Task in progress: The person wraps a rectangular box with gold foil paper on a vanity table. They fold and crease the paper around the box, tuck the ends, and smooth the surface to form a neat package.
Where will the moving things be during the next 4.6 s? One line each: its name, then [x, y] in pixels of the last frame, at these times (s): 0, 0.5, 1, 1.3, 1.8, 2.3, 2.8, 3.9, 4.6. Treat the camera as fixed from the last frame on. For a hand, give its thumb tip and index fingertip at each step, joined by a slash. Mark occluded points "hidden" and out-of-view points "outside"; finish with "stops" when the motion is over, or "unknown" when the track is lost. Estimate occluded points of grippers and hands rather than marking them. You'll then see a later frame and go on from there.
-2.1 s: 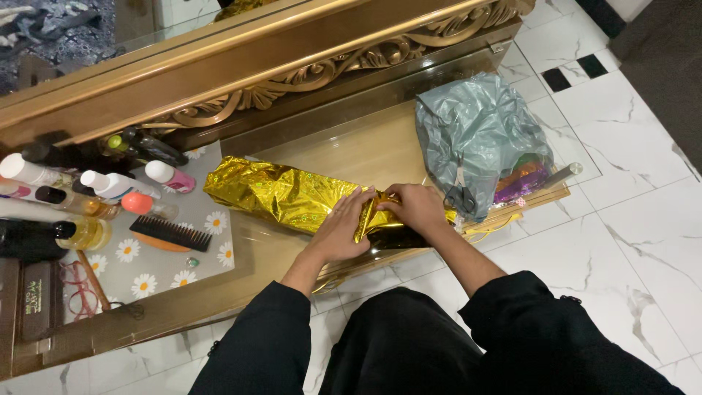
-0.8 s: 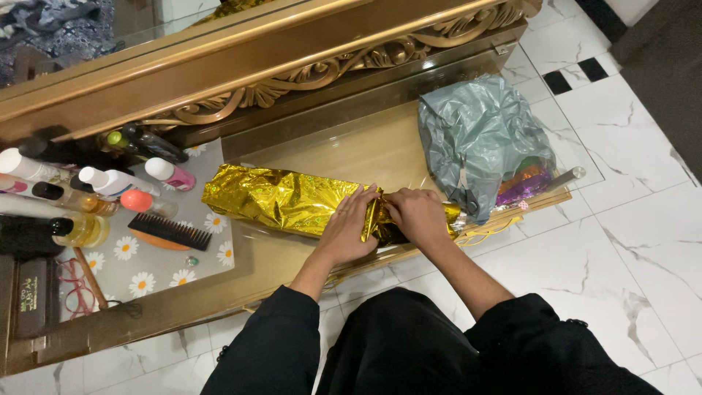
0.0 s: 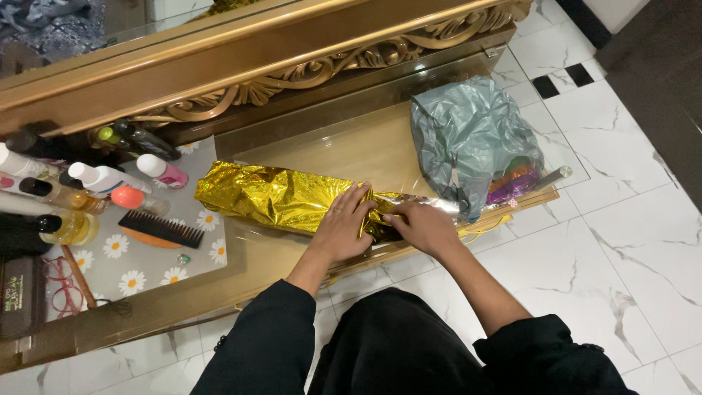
left hand: [366, 237]/[373, 203] [366, 235]/[374, 205] [368, 236]/[374, 203] [368, 235]/[373, 202] [367, 236]/[373, 204] [365, 239]/[374, 208] [362, 238]/[374, 205] [367, 232]/[370, 191] [367, 232]/[371, 189]
right hand: [386, 218]/[396, 216] [414, 242]/[419, 220] [423, 243]/[423, 208] [401, 241]/[397, 216] [443, 235]/[453, 225] [407, 239]/[415, 220] [380, 222]/[385, 207] [417, 211]/[427, 205] [434, 249]/[449, 226]

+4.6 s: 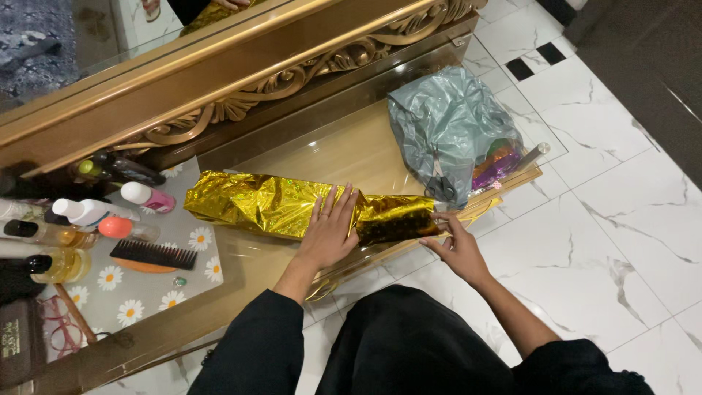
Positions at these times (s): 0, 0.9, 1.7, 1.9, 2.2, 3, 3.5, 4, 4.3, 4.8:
box wrapped in gold foil: [310, 210] [318, 192] [318, 194] [320, 195] [321, 194] [317, 191] [329, 196] [359, 200] [363, 198] [371, 183]
left hand: [355, 233]/[354, 190] [344, 237]/[349, 190] [346, 229]/[346, 197] [346, 228]/[346, 196] [346, 228]/[348, 196] [345, 230]/[347, 197] [353, 232]/[353, 199] [375, 220]/[365, 187] [380, 220]/[370, 188] [373, 197]/[361, 169]
right hand: [423, 242]/[435, 218] [421, 255]/[417, 246] [418, 232]/[426, 222] [439, 207]/[429, 211] [402, 211]/[407, 200] [405, 226]/[406, 210] [463, 223]/[454, 219] [375, 254]/[382, 225] [374, 239]/[374, 222] [384, 231]/[384, 188]

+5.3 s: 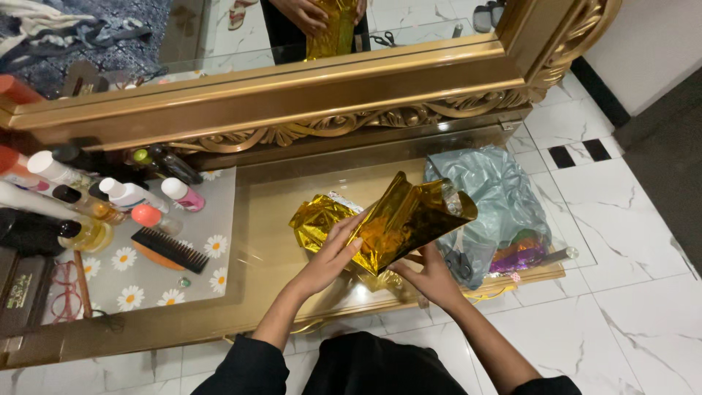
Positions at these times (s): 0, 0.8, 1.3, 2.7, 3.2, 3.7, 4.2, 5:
box wrapped in gold foil: [375, 225] [345, 232] [344, 229] [351, 216] [354, 201] [356, 209] [354, 203] [352, 202]
left hand: [359, 241]/[363, 215] [321, 214]/[336, 212] [296, 224]/[313, 205] [317, 241]/[320, 186] [326, 231]/[309, 195] [325, 226]/[312, 201] [323, 219]/[310, 195] [319, 222]/[293, 187]
right hand: [394, 265]/[406, 228] [360, 271]/[376, 229] [375, 260]/[375, 215] [376, 254]/[388, 204] [372, 240]/[400, 211] [379, 239]/[385, 223] [382, 224]/[391, 220] [386, 227]/[391, 221]

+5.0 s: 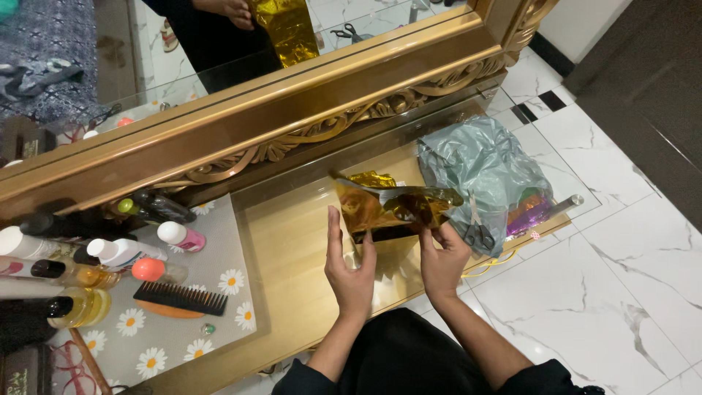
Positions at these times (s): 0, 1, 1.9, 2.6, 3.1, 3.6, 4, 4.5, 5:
left hand: [368, 237]/[332, 208] [365, 233]/[351, 207] [375, 232]/[357, 210] [384, 233]/[349, 202] [366, 242]/[355, 227] [363, 231]/[357, 224] [362, 229]/[359, 225] [361, 221]/[359, 222] [364, 222]/[356, 220]
right hand: [424, 225]/[427, 217] [444, 232]/[443, 198] [436, 212]/[440, 194] [425, 243]/[447, 222] [421, 231]/[428, 219] [432, 221]/[436, 209] [424, 226]/[432, 212] [431, 212]/[429, 209] [437, 204]/[437, 207]

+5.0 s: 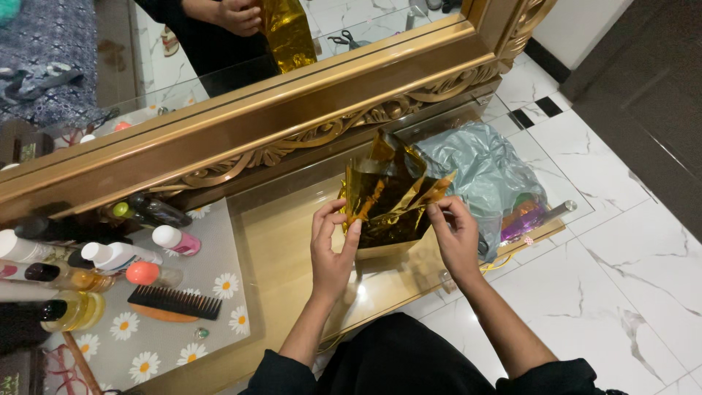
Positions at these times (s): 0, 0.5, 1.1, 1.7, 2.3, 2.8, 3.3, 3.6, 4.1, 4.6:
left hand: [357, 225]/[349, 223] [365, 237]/[353, 221] [361, 224]/[350, 214] [364, 229]/[351, 190] [349, 221]/[352, 210] [359, 216]/[348, 186] [366, 225]/[358, 203] [363, 225]/[359, 203] [363, 237]/[338, 206] [348, 245]/[348, 231]
right hand: [430, 208]/[430, 211] [416, 222]/[423, 197] [424, 213]/[421, 200] [408, 224]/[409, 207] [416, 219]/[415, 189] [408, 213]/[406, 203] [407, 210]/[405, 202] [410, 212]/[407, 201] [408, 233]/[424, 193] [422, 240]/[442, 212]

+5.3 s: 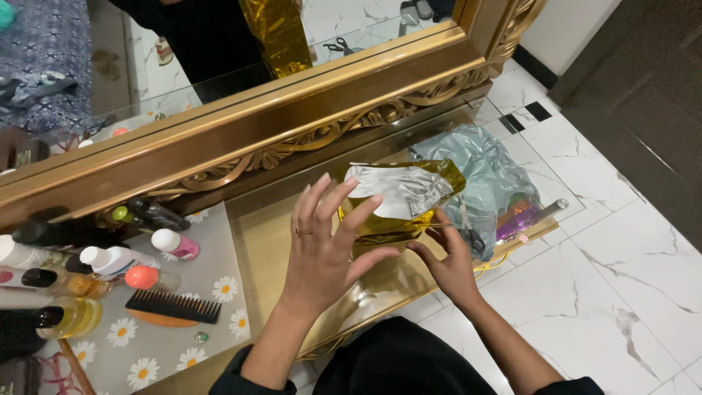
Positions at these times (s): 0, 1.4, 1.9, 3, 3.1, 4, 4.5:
box wrapped in gold foil: [393, 208] [408, 196] [398, 185] [388, 201] [388, 204] stops
left hand: [395, 253]/[374, 200] [441, 238]/[424, 220] [443, 233]/[430, 227] [351, 243]/[317, 210] [363, 247]/[327, 215] [383, 243]/[350, 205] [386, 250]/[361, 202]
right hand: [412, 245]/[434, 207] [414, 244]/[421, 225] [412, 242]/[418, 225] [401, 240]/[410, 220] [399, 244]/[413, 214] [403, 247]/[412, 216] [402, 246]/[406, 220]

